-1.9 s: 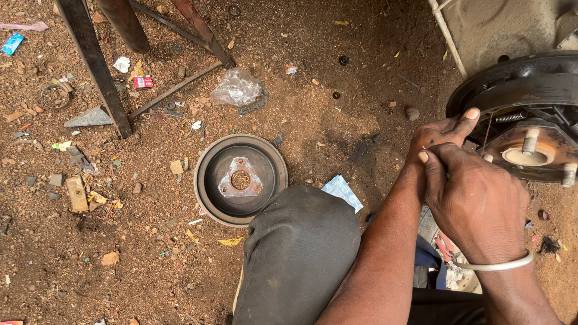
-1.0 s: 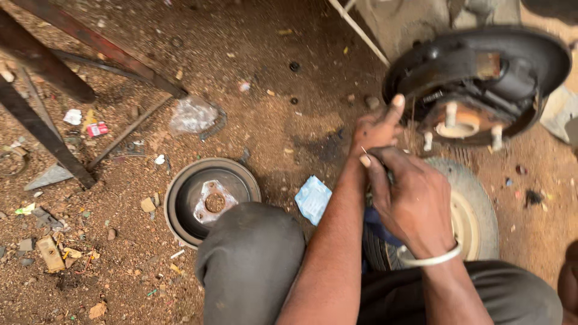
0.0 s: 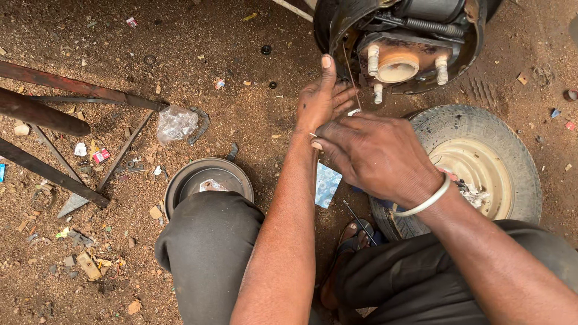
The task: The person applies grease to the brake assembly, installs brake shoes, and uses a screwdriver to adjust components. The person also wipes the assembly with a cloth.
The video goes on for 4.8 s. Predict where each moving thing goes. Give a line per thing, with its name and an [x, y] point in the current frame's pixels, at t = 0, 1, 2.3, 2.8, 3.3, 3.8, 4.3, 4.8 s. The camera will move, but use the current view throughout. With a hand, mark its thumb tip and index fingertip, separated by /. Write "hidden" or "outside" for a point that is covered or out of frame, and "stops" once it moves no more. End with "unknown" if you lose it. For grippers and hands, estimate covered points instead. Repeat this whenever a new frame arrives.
dirty wad of cotton cloth: hidden hidden hidden [402, 56] [417, 118] [396, 149] [378, 176] [312, 189]
thin long stick: [313, 135] [304, 129] hidden hidden [373, 150] hidden hidden hidden
small metal brake piston: hidden hidden [303, 83] [283, 70] [291, 66] [290, 63] [280, 73] hidden
left hand: [327, 62]/[335, 78] [332, 57]/[347, 77] [287, 68]/[307, 80] [262, 56]/[292, 69] [270, 54]/[299, 65] [269, 56]/[297, 67] [262, 57]/[284, 68] [291, 89]/[296, 103]
right hand: [321, 149]/[326, 135] [304, 135]/[305, 130] [397, 105]/[428, 77] [397, 70]/[405, 42] [391, 101]/[394, 93] [409, 78]/[406, 69] [371, 173]/[371, 157] [311, 186]/[312, 169]

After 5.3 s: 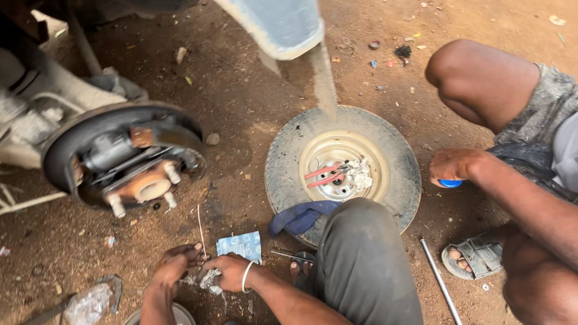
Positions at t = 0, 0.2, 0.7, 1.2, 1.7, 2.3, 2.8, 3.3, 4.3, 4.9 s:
dirty wad of cotton cloth: [210, 281] [214, 285] [178, 264] [235, 300] [169, 245] [122, 269] [96, 296] outside [164, 235] [209, 304]
thin long stick: [201, 231] [181, 252] hidden hidden hidden [161, 270] stops
small metal brake piston: hidden hidden hidden [114, 273] hidden hidden hidden hidden [103, 306] hidden
left hand: [194, 252]/[195, 246] [199, 254]/[201, 253] [153, 267]/[162, 257] [100, 290]/[106, 273] [158, 240]/[166, 238] [155, 262]/[157, 258] [140, 275]/[140, 271] [145, 284]/[142, 280] [43, 323]/[43, 300] [182, 296]/[177, 273]
right hand: [215, 284]/[199, 279] [235, 285]/[210, 284] [190, 264]/[192, 253] [219, 296]/[221, 280] [171, 314]/[165, 277] [348, 185]/[347, 180] [336, 156]/[332, 152] [325, 166]/[331, 163] [128, 313]/[129, 296] [176, 211]/[178, 216]

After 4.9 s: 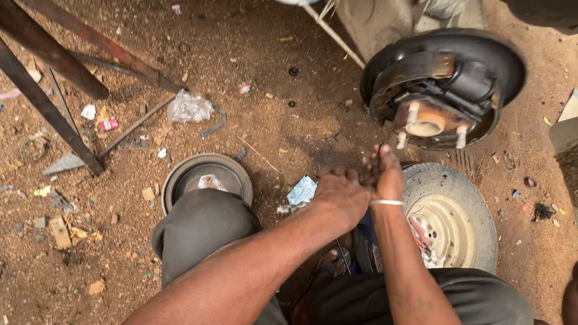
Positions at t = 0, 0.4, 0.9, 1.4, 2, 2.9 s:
left hand: [350, 206]/[357, 187] [346, 203]/[350, 190] [353, 179]/[351, 174] [387, 125]/[384, 120] [370, 124]/[372, 124] [373, 119]/[376, 116]
right hand: [386, 146]/[378, 149] [396, 133]/[395, 137] [390, 128]/[391, 129] [395, 130]/[393, 132] [420, 133]/[420, 141] [406, 126]/[397, 128]

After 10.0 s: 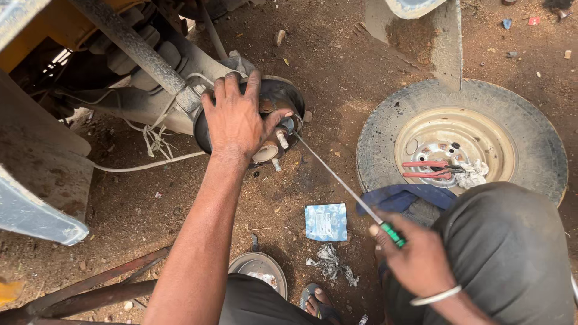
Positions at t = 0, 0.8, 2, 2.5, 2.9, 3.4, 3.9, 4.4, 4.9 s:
green-handled screwdriver: [348, 190] [333, 188] [325, 188] stops
dirty wad of cotton cloth: [331, 264] [331, 264] [331, 264] [307, 253] [318, 247] [337, 237] [370, 220] [373, 204] [361, 238]
thin long stick: [269, 228] [269, 228] [269, 228] [269, 228] [269, 228] [282, 218] [309, 195] [284, 208] [311, 207]
thin hooked wire: hidden hidden hidden hidden hidden hidden [364, 186] [334, 210] [357, 236]
right hand: [376, 225]/[385, 212] [360, 217]/[363, 211] [343, 195]/[335, 206] [303, 239]/[306, 235] [274, 230]/[279, 225] [274, 241]/[269, 227] [375, 216]/[377, 194] [372, 181]/[362, 179] [341, 245]/[329, 236]

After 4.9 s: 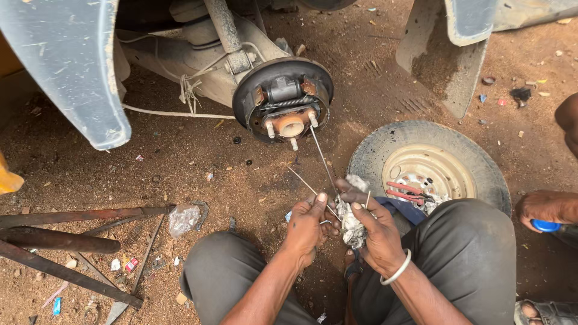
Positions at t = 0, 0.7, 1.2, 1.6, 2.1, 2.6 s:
green-handled screwdriver: [331, 178] [328, 182] [322, 187] [334, 180] [364, 160] [350, 154]
dirty wad of cotton cloth: [352, 221] [575, 285] [506, 206] [532, 202] [420, 174] [392, 178]
thin hooked wire: [368, 200] [498, 164] [456, 135] [498, 146] [450, 144] hidden
left hand: [321, 194]/[333, 204] [346, 209]/[330, 208] [335, 226]/[327, 209] [338, 191]/[346, 211] [374, 165]/[394, 180] [352, 152]/[371, 171]
right hand: [353, 205]/[344, 198] outside outside/[519, 163] [540, 160]/[508, 161] [432, 163]/[424, 169] [405, 169]/[394, 180]

